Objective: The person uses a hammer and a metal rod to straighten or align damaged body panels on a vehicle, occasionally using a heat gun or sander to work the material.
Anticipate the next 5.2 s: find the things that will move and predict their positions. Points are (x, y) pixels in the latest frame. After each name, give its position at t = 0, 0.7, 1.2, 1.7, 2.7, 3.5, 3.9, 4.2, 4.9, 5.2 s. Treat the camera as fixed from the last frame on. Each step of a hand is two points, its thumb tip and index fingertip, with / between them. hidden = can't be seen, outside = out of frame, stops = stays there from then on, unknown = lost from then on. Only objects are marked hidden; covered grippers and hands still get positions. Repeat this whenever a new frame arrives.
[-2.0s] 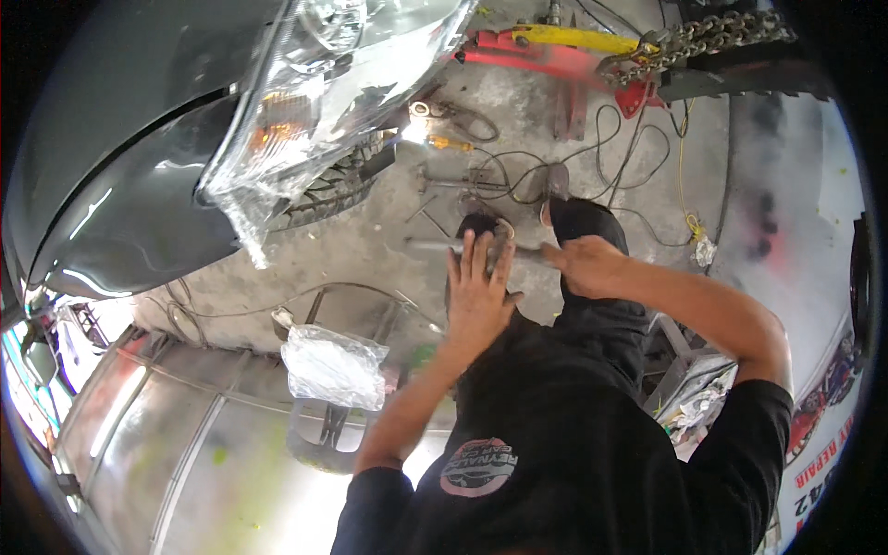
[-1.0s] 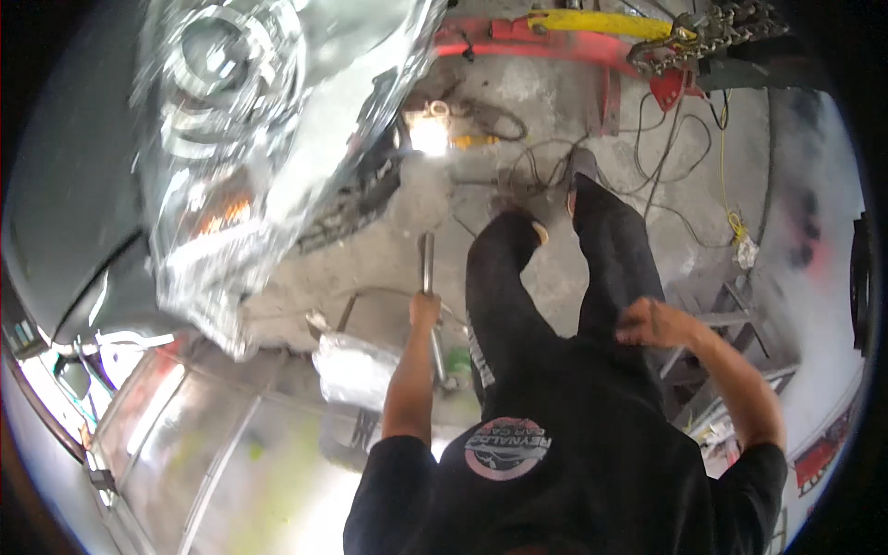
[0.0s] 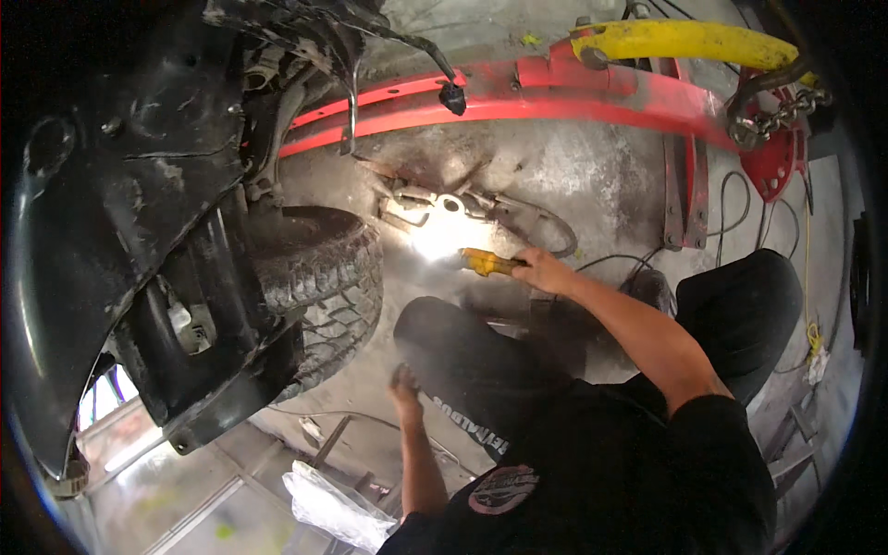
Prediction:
caged work light with yellow handle: (458, 248) (453, 224) (473, 291) (212, 426) (82, 441) (79, 390) (91, 394) (79, 385) (74, 398) (77, 411)
left hand: (400, 366)/(405, 361) (480, 253)/(465, 241) (540, 372)/(487, 330) (365, 468)/(295, 495) unknown
right hand: (513, 273)/(516, 262) (516, 210)/(509, 202) (506, 181)/(504, 175) (457, 161)/(457, 157) (256, 96)/(227, 39) unknown

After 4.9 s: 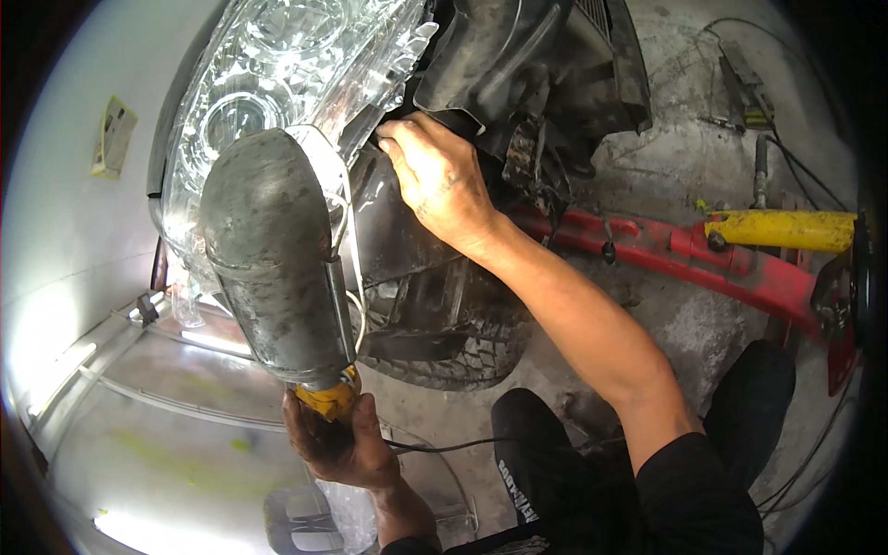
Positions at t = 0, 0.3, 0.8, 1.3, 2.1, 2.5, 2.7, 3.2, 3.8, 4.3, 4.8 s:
caged work light with yellow handle: (286, 282) (280, 289) (295, 300) (332, 311) (285, 284) (278, 244) (273, 216) (263, 223) (254, 230) (254, 226) (268, 223)
left hand: (357, 396)/(284, 390) (357, 396)/(283, 393) (369, 402)/(308, 400) (379, 393)/(321, 389) (366, 388)/(306, 380) (367, 379)/(292, 367) (364, 369)/(281, 353) (359, 371)/(275, 357) (360, 376)/(276, 359) (357, 375)/(272, 361) (363, 371)/(277, 357)
right hand: (391, 139)/(392, 132) (387, 137)/(397, 136) (395, 131)/(398, 123) (398, 120)/(405, 127) (388, 130)/(389, 122) stops

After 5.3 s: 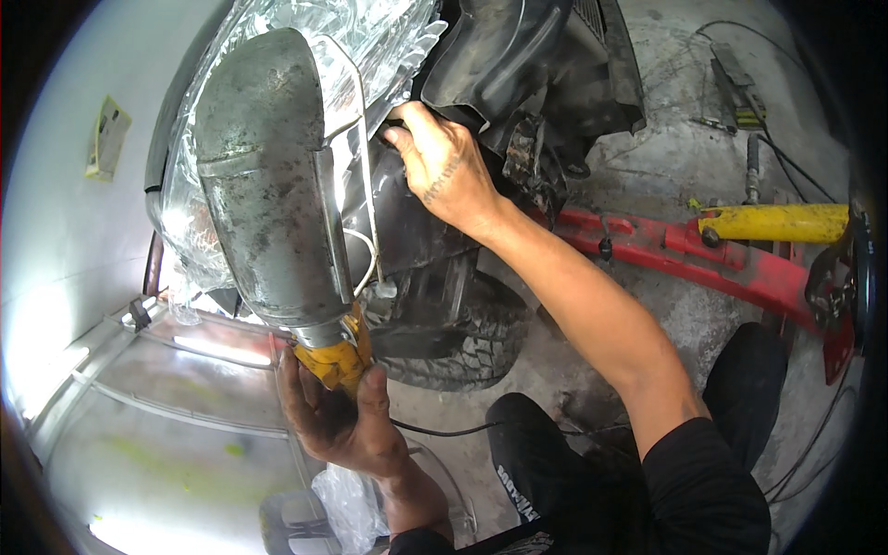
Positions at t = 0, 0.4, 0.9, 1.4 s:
caged work light with yellow handle: (279, 208) (280, 205) (289, 209) (278, 227)

